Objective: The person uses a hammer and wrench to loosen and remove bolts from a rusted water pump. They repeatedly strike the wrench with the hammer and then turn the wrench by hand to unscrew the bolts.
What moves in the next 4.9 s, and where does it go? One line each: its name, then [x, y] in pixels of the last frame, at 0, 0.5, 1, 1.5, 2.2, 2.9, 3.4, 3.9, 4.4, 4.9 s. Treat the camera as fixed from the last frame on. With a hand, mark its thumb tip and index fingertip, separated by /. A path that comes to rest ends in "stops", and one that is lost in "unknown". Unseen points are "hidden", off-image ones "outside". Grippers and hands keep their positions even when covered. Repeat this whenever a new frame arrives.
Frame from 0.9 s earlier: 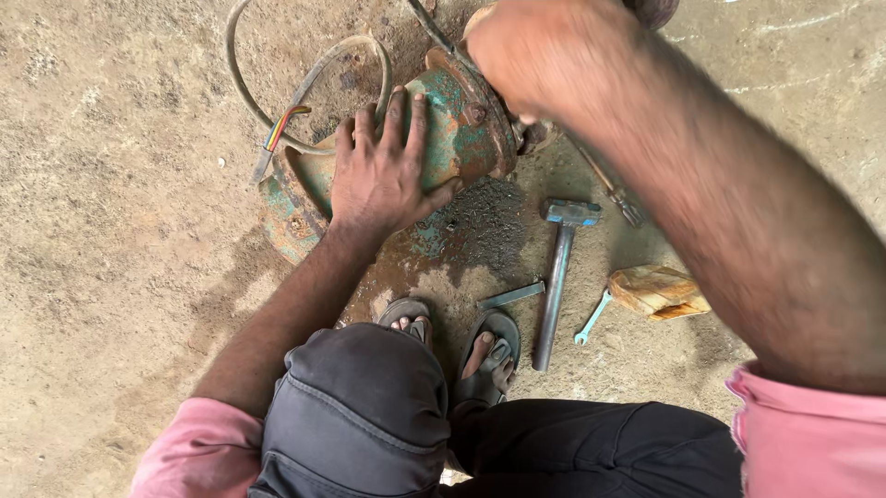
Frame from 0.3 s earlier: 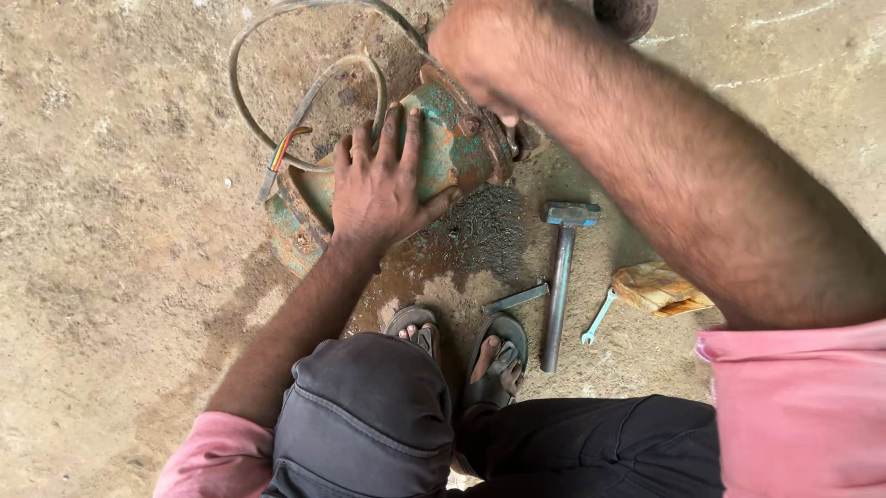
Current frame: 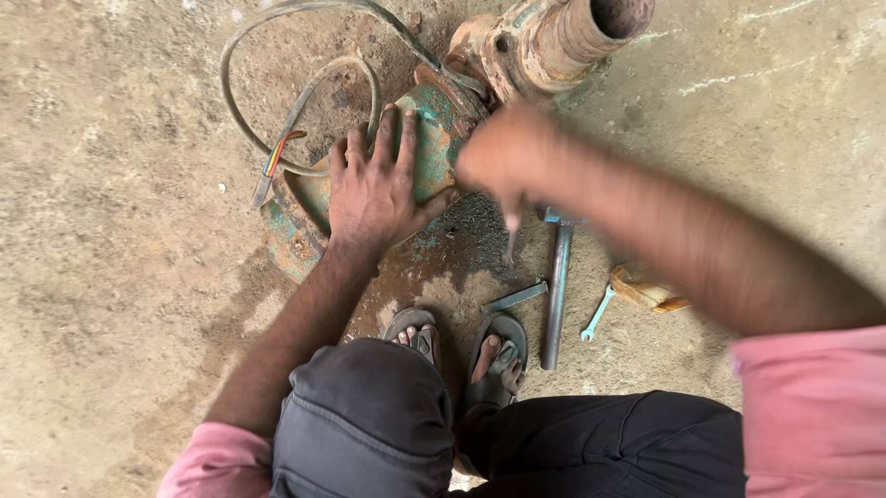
rusty green water pump with cable: [435, 136] [432, 143] [429, 156] [427, 157] [428, 157] [424, 152] [427, 152] [429, 154] [425, 152] [419, 150]
large steel wrench: [511, 238] [564, 195] [626, 149] [564, 130] [541, 121] [531, 115] [546, 193] [542, 219] [515, 207] [500, 185]
left hand: [455, 200]/[409, 112] [448, 201]/[400, 113] [435, 206]/[386, 118] [435, 206]/[388, 118] [433, 204]/[386, 116] [430, 201]/[382, 115] [432, 202]/[383, 115] [436, 202]/[386, 115] [433, 202]/[382, 119] [426, 203]/[375, 119]
right hand: [498, 209]/[498, 192] [587, 212]/[586, 208] [649, 125]/[639, 145] [571, 106]/[584, 139] [521, 119]/[533, 141] [518, 118]/[526, 131] [548, 198]/[545, 196] [556, 246]/[551, 230] [533, 232]/[534, 230] [516, 200]/[519, 186]

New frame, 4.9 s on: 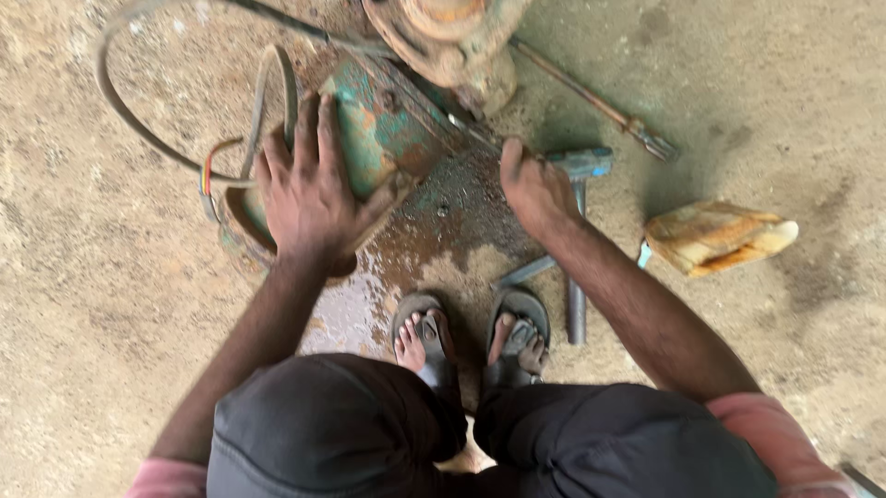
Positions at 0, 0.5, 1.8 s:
large steel wrench: [489, 142] [543, 163] [511, 142]
left hand: [397, 182]/[320, 101] [398, 182]/[325, 95] [410, 178]/[337, 94]
right hand: [510, 157]/[513, 140] [557, 203]/[550, 161] [563, 167]/[596, 183]

